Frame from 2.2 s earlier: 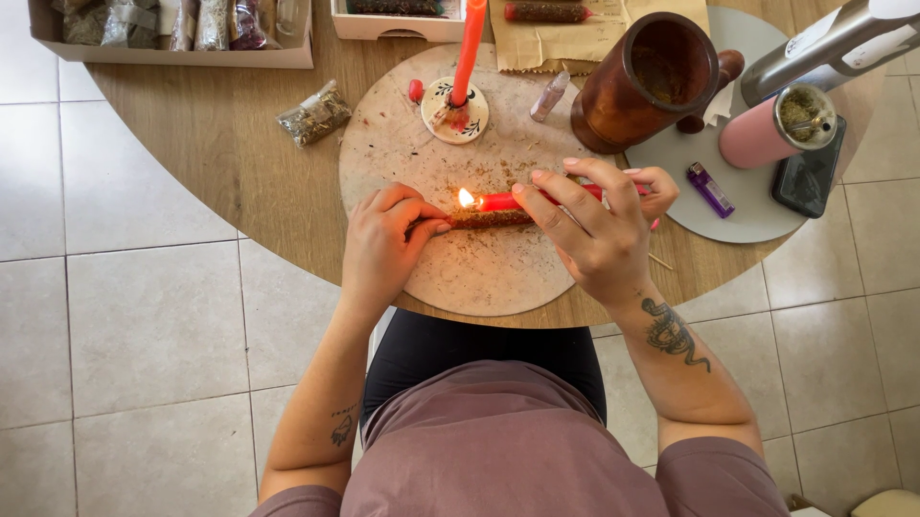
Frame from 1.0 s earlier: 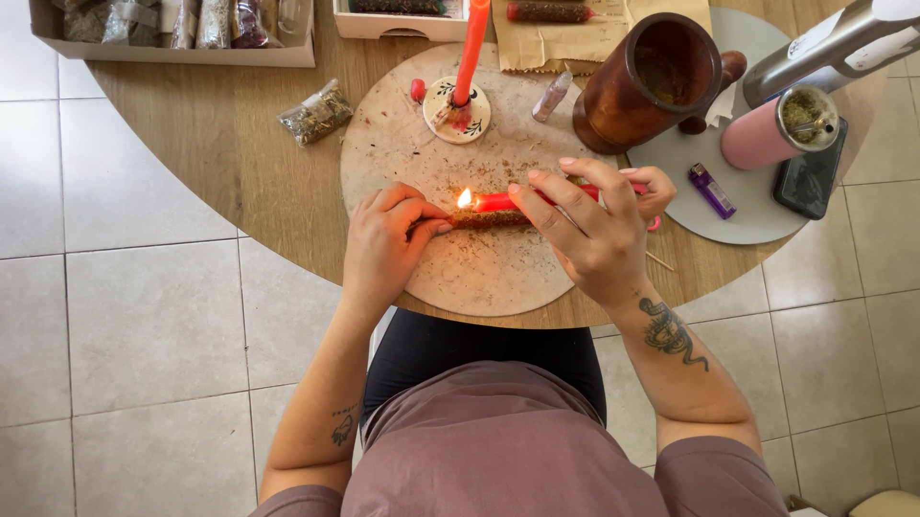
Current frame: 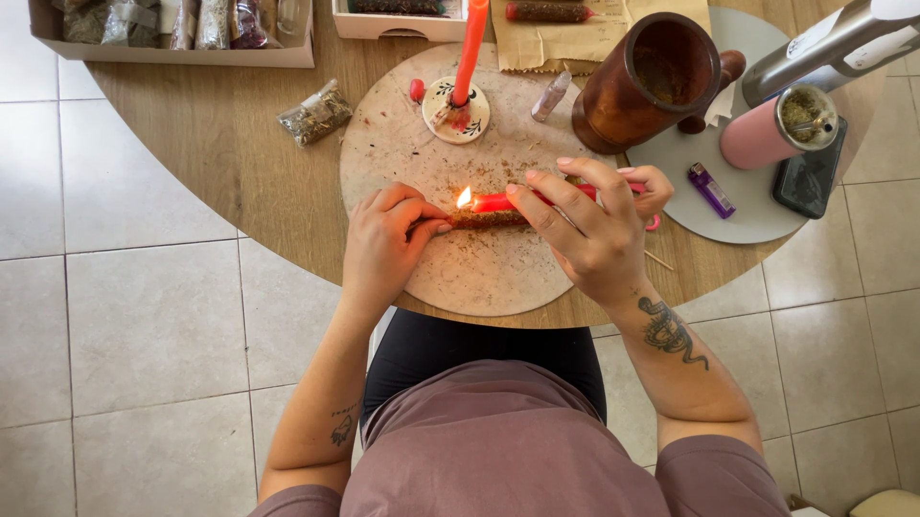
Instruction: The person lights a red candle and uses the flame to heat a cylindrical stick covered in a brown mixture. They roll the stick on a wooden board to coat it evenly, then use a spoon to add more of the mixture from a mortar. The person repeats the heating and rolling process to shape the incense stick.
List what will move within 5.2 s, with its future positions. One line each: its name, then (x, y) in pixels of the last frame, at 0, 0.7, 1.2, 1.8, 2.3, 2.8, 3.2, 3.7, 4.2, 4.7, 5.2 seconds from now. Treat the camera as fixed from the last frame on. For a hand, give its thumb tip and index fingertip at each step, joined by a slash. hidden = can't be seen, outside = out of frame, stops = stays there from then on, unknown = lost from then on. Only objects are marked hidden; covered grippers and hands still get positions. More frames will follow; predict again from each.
plain red candle: (540, 198) (535, 196) (536, 197) (535, 197) (531, 196) (531, 198) (530, 198) (560, 193) (586, 195) (588, 195) (607, 194)
right hand: (547, 191)/(513, 193) (541, 187)/(504, 185) (542, 187)/(508, 189) (539, 186)/(507, 189) (535, 186)/(505, 190) (533, 185)/(504, 191) (532, 186)/(507, 190) (564, 177)/(539, 180) (582, 184)/(568, 186) (581, 187)/(571, 185) (591, 187)/(592, 185)

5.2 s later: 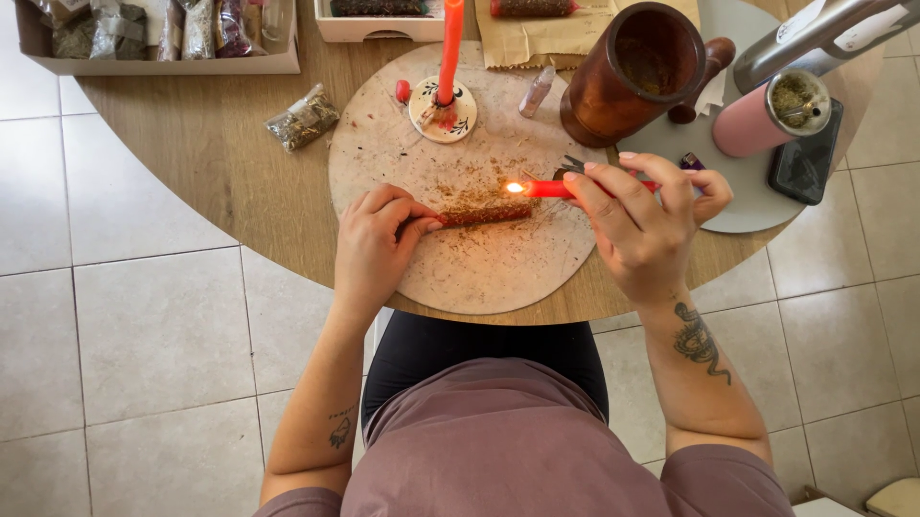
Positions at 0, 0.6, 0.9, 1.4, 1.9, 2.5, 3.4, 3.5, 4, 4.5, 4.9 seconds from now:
plain red candle: (589, 188) (653, 288) (626, 200) (613, 192) (608, 201) (605, 212) (603, 229) (608, 200) (582, 226) (569, 222) (573, 216)
herb-coated red stick: (484, 215) (490, 245) (484, 235) (474, 220) (484, 211) (477, 208) (478, 211) (476, 193) (480, 220) (485, 221) (489, 212)
left hand: (438, 218)/(429, 219) (454, 237)/(450, 234) (450, 224)/(448, 220) (439, 210)/(437, 209) (454, 201)/(454, 198) (437, 215)/(427, 218) (439, 223)/(424, 224) (422, 198)/(406, 202) (441, 229)/(433, 229) (443, 228)/(437, 226) (449, 229)/(435, 199)
right hand: (573, 182)/(574, 179) (665, 295)/(640, 276) (623, 205)/(622, 189) (606, 198)/(622, 181) (604, 212)/(601, 186) (603, 223)/(597, 206) (592, 236)/(592, 221) (603, 212)/(601, 208) (574, 227)/(563, 230) (551, 224)/(554, 216) (556, 220)/(564, 207)

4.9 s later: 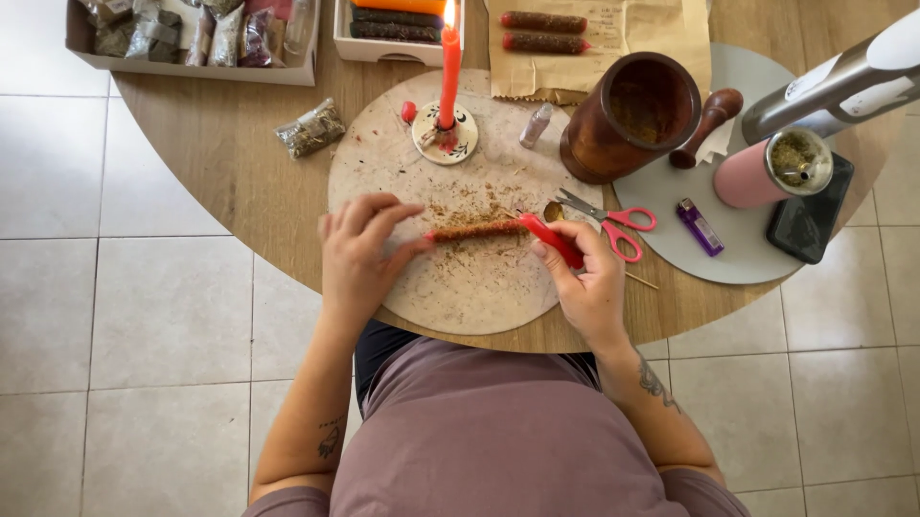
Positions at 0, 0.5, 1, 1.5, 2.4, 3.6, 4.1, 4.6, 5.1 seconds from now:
plain red candle: (552, 240) (471, 228) (486, 201) (561, 177) (551, 189) (396, 185) (515, 225) (543, 183) (576, 196)
pink-handled scissors: (608, 221) (608, 221) (620, 219) (640, 206) (586, 212) (613, 207) stops
left hand: (431, 239)/(419, 209) (457, 221)/(461, 189) (472, 193)/(469, 170) (529, 177)/(536, 159) (535, 191)/(544, 162) (405, 185)/(391, 162) (518, 225)/(516, 168) (430, 240)/(424, 226) (422, 236)/(418, 234)
right hand: (535, 242)/(545, 230) (620, 241)/(613, 225) (640, 235)/(638, 212) (639, 228)/(639, 192) (575, 238)/(582, 199) (620, 223)/(634, 219) (491, 253)/(501, 231) (554, 212)/(555, 212) (562, 218)/(595, 220)

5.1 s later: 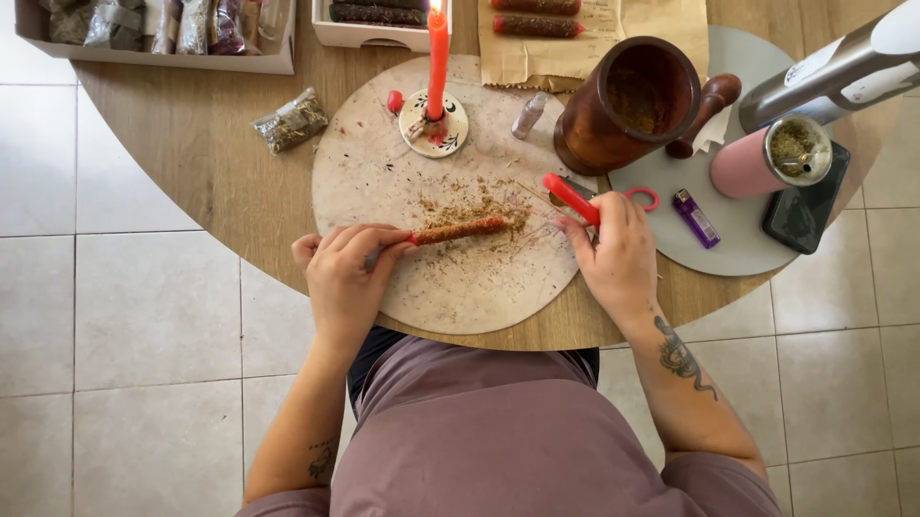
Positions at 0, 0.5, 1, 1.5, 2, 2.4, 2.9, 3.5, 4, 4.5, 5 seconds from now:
plain red candle: (575, 201) (537, 233) (522, 257) stops
herb-coated red stick: (457, 231) (452, 201) (465, 209) (468, 242) (464, 241) (468, 229) stops
left hand: (413, 240)/(409, 238) (408, 201)/(403, 202) (423, 210)/(420, 207) (423, 246)/(416, 244) (421, 272)/(418, 244) (439, 269)/(420, 227) (440, 270)/(423, 226) (441, 262)/(425, 217) (431, 263)/(421, 229) (413, 238)/(410, 213) (418, 234)/(412, 239)
right hand: (557, 218)/(591, 220) (543, 245)/(552, 243) (529, 230)/(529, 213) (516, 240)/(518, 234) (513, 268)/(515, 240) (485, 293)/(512, 226) (487, 293)/(515, 226) (488, 277)/(512, 215) (504, 266)/(513, 227) (516, 237)/(516, 212) (516, 228)/(522, 216)

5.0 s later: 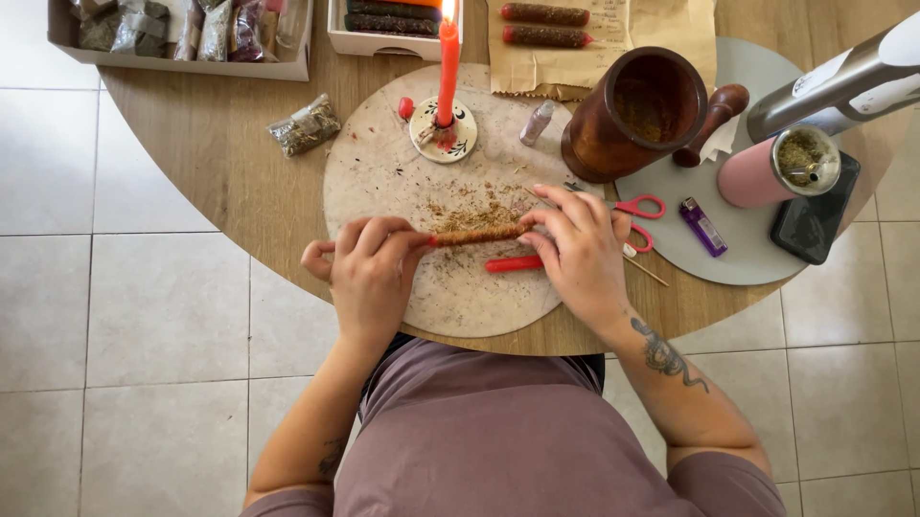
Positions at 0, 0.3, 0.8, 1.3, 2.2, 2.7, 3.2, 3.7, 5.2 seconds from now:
herb-coated red stick: (476, 234) (477, 216) (476, 215) (481, 213) (481, 213) (480, 213) (471, 209) stops
small gold spoon: (593, 222) (593, 222) (593, 222) (593, 222) (692, 100) (659, 97) (685, 113) (683, 101) (677, 113)
left hand: (425, 237)/(419, 242) (429, 217)/(425, 216) (431, 217)/(424, 219) (426, 209)/(426, 218) (430, 210)/(424, 219) (426, 211)/(423, 218) (419, 206)/(413, 209) stops
right hand: (521, 233)/(528, 222) (520, 218)/(529, 208) (521, 217)/(526, 209) (651, 169)/(656, 181) (717, 64)/(725, 68) (682, 87)/(662, 88) (712, 106)/(693, 109) (702, 96)/(699, 95) (704, 107)/(691, 109)

